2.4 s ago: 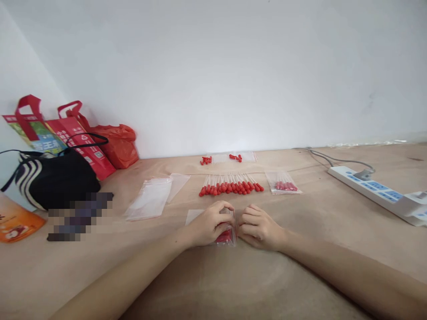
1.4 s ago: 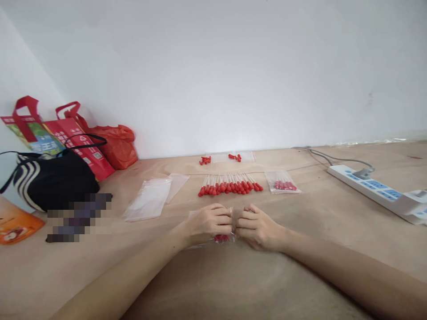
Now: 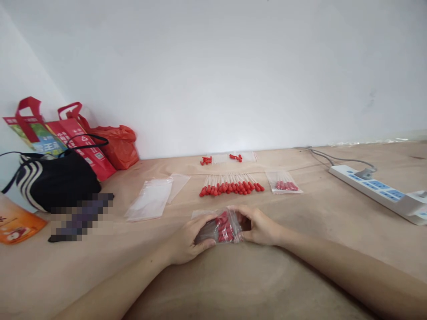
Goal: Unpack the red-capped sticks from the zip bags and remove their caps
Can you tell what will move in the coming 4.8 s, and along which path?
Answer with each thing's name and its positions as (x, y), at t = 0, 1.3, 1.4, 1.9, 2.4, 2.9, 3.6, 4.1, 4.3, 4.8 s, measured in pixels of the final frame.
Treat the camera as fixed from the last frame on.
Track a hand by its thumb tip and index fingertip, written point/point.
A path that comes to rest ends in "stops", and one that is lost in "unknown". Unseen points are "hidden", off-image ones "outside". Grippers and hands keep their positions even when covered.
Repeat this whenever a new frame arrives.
bunch of red-capped sticks: (225, 233) (236, 222) (238, 223) (262, 185) (260, 179) (260, 182) (260, 185) stops
right hand: (233, 240)/(224, 211) (242, 233)/(239, 221) (243, 237)/(239, 219) (270, 181)/(271, 180) (259, 180)/(255, 177) (255, 182)/(255, 180) (261, 182)/(257, 182) (235, 219)/(237, 221) (228, 221)/(229, 220) (227, 238)/(229, 225)

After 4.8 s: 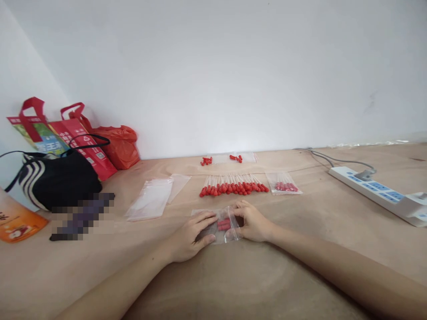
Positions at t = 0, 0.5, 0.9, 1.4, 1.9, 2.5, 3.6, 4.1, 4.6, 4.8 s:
clear zip bag: (218, 226) (218, 225) (217, 225) (213, 227) (213, 227) (213, 227) (213, 226) (201, 234) (142, 206) (143, 207)
bunch of red-capped sticks: (223, 224) (234, 222) (257, 191) (217, 214) (191, 187) (198, 189) stops
left hand: (214, 237)/(219, 219) (213, 236)/(219, 217) (212, 239)/(219, 221) (221, 208)/(223, 213) (199, 188)/(194, 186) (206, 185)/(199, 184) (220, 233)/(230, 217) (204, 218)/(198, 214) (148, 200)/(137, 193) (151, 193)/(134, 187)
right hand: (227, 238)/(229, 225) (236, 229)/(239, 224) (266, 183)/(265, 181) (223, 229)/(216, 228) (247, 227)/(237, 223) (245, 228)/(236, 225) (239, 248)/(232, 239) (269, 182)/(269, 179) (280, 184)/(291, 184) (283, 180)/(290, 183)

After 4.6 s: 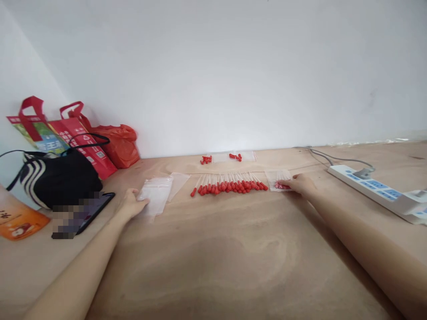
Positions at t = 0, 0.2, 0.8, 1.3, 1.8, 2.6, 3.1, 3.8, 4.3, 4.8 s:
clear zip bag: (280, 180) (282, 181) (247, 215) (220, 235) (219, 235) (223, 237) (222, 237) (219, 237) stops
bunch of red-capped sticks: hidden hidden (257, 224) (229, 237) stops
bunch of red-capped sticks: hidden hidden (257, 212) (226, 221) (224, 217) stops
left hand: (148, 198)/(137, 192) (151, 192)/(133, 186) (193, 199)/(191, 195) (192, 198)/(189, 193) (161, 204)/(161, 196) (238, 238)/(242, 217) (237, 236)/(243, 223) (239, 226)/(237, 228) (237, 227)/(233, 230) (233, 225)/(227, 229)
right hand: (279, 182)/(289, 183) (282, 179)/(289, 182) (254, 210)/(251, 211) (231, 222)/(229, 211) (239, 211)/(239, 211) (246, 235)/(246, 234) (245, 235)/(247, 239) (248, 234)/(255, 240) (244, 232)/(249, 236) (243, 233)/(247, 237)

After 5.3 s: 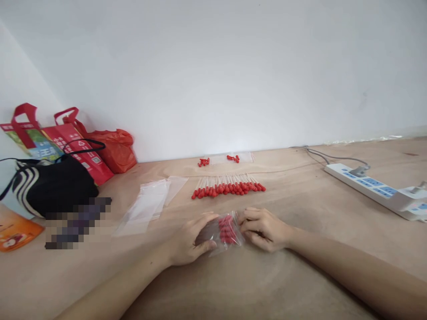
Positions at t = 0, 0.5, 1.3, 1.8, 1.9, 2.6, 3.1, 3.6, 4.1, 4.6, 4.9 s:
bunch of red-capped sticks: (227, 236) (226, 233) (229, 228) (237, 227) (242, 224) (263, 179) (260, 182) (257, 183) stops
right hand: (247, 235)/(241, 239) (234, 245)/(230, 228) (239, 237)/(236, 231) (242, 237)/(239, 226) (246, 231)/(243, 221) (265, 181)/(264, 178) (257, 187)/(253, 185) (261, 188)/(255, 181) (260, 189)/(260, 179) (230, 224)/(230, 219) (230, 220)/(234, 221)

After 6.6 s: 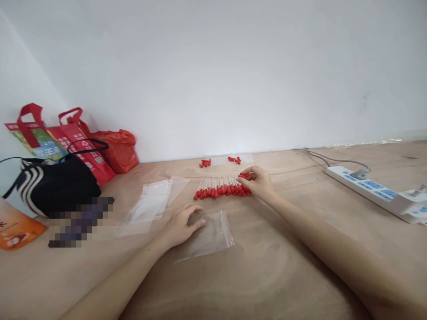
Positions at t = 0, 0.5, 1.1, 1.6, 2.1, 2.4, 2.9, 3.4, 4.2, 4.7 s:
clear zip bag: (206, 236) (205, 237) (154, 203) (149, 203) (141, 214) stops
bunch of red-capped sticks: (242, 176) (231, 182) (232, 187) (233, 188) hidden hidden hidden hidden hidden hidden
thin clear stick: hidden hidden hidden hidden hidden (200, 186) (208, 185) (229, 202) (231, 209) (232, 214)
red cap: hidden hidden hidden hidden hidden (196, 196) (203, 199) (210, 201) (222, 208) (222, 215)
left hand: (204, 220)/(204, 212) (205, 220)/(200, 223) (150, 196)/(145, 195) (166, 200)/(162, 191) (192, 205)/(195, 193) (212, 232)/(219, 218) (217, 197)/(218, 193) (205, 204)/(206, 199) (224, 212)/(226, 207) (221, 214)/(223, 219)
right hand: (238, 179)/(243, 176) (224, 183)/(227, 183) (232, 192)/(233, 191) (245, 217)/(243, 214) (248, 233)/(237, 213) (247, 232)/(236, 212) (247, 230)/(237, 211) (248, 213)/(243, 195) (232, 209)/(230, 208) (233, 214)/(235, 216)

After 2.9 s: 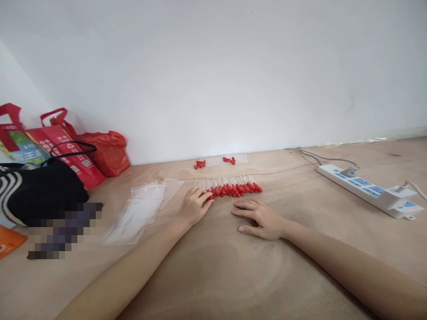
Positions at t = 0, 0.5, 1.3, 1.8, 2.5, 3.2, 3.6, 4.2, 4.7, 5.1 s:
thin clear stick: (202, 187) (224, 204) (226, 211) (226, 216) (230, 210) (225, 206) stops
red cap: (197, 201) (204, 204) (217, 211) (216, 217) (208, 212) (191, 210) (196, 207) (188, 209) stops
red-capped stick: hidden hidden hidden hidden (191, 196) (191, 196) (191, 196) (190, 195) (202, 198) (223, 213)
left hand: (212, 199)/(213, 195) (199, 207)/(200, 201) (218, 215)/(221, 209) (215, 216)/(217, 221) (206, 212)/(210, 212) (192, 210)/(194, 209) (194, 211)/(191, 203) (191, 198)/(188, 201) (197, 204)/(197, 203) (215, 215)/(217, 214)
right hand: (241, 232)/(232, 213) (242, 214)/(238, 196) (226, 211)/(225, 209) (227, 216)/(230, 218) (234, 211)/(231, 211) (227, 208)/(229, 210) (221, 224)/(223, 207) (232, 217)/(234, 208) (238, 210)/(236, 192) (232, 215)/(230, 210)

